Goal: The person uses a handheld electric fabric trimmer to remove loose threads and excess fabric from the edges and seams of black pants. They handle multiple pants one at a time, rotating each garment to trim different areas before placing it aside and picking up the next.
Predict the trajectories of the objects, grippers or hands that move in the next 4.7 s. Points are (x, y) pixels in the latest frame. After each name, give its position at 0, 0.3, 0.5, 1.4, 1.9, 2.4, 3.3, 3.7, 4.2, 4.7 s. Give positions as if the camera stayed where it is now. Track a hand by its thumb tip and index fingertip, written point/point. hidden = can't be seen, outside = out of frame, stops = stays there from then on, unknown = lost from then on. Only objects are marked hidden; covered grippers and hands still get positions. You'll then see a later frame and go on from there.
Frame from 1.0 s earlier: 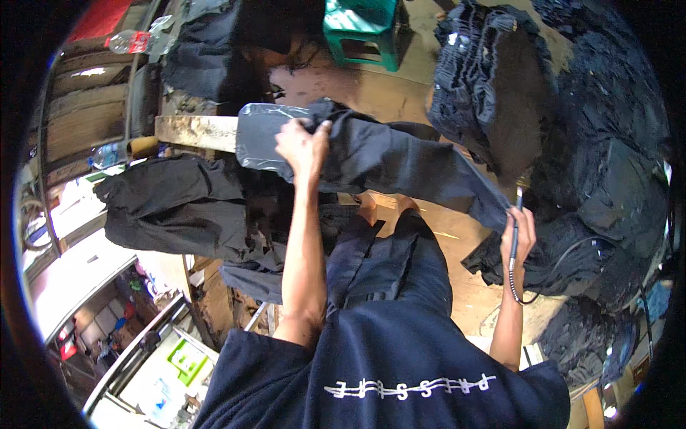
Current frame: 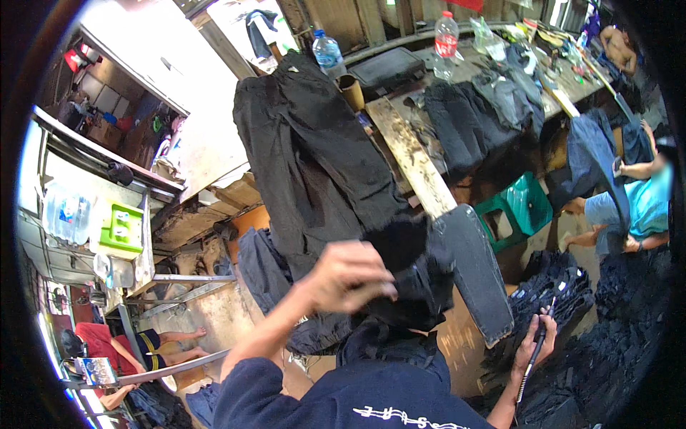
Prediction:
black pants: (409, 273) (313, 126) (317, 145) (393, 197) stops
black pants: (549, 328) (549, 328) (549, 328) (549, 328) (549, 328) (502, 348) (477, 304) (463, 281) (451, 271) (454, 284)
pen-shaped electric fabric trimmer: (538, 341) (521, 325) (505, 329) (550, 362) (562, 340) (498, 394) (450, 290) (503, 309) (499, 274) (494, 274)
left hand: (383, 285)/(383, 280) (237, 63)/(232, 54) (274, 79)/(247, 58) (415, 241)/(419, 217) (545, 285)/(557, 273) (513, 334)/(530, 334) (493, 260)/(514, 262) (458, 238)/(455, 219) (454, 234)/(457, 212) (466, 253)/(470, 227)
right hand: (537, 319)/(542, 318) (519, 297)/(523, 296) (503, 307)/(508, 304) (559, 338)/(562, 345) (563, 324)/(573, 330) (500, 374)/(512, 380) (438, 287)/(449, 281) (493, 288)/(508, 286) (485, 260)/(499, 256) (490, 266)/(497, 256)

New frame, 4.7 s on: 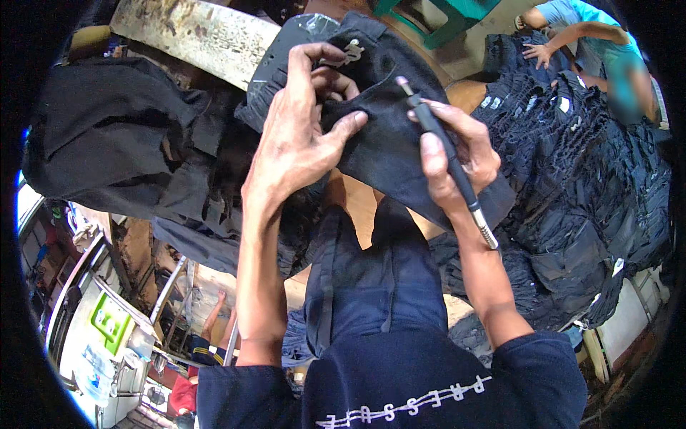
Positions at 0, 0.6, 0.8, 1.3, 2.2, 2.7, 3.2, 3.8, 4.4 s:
pen-shaped electric fabric trimmer: (443, 150) (406, 160) (408, 159) (411, 160) (419, 157) (423, 153) (428, 150) (429, 145) (434, 141)
left hand: (357, 116)/(335, 58) (356, 121)/(338, 54) (355, 120)/(337, 52) (358, 120)/(331, 55) (356, 120)/(327, 54) (352, 122)/(323, 58) (354, 124)/(320, 58) (359, 122)/(320, 58) (356, 123)/(327, 62)
right hand: (425, 133)/(436, 101) (393, 144)/(388, 119) (391, 143)/(384, 117) (398, 143)/(392, 115) (408, 141)/(402, 113) (412, 139)/(407, 108) (418, 135)/(413, 103) (419, 127)/(418, 99) (418, 115)/(421, 92)

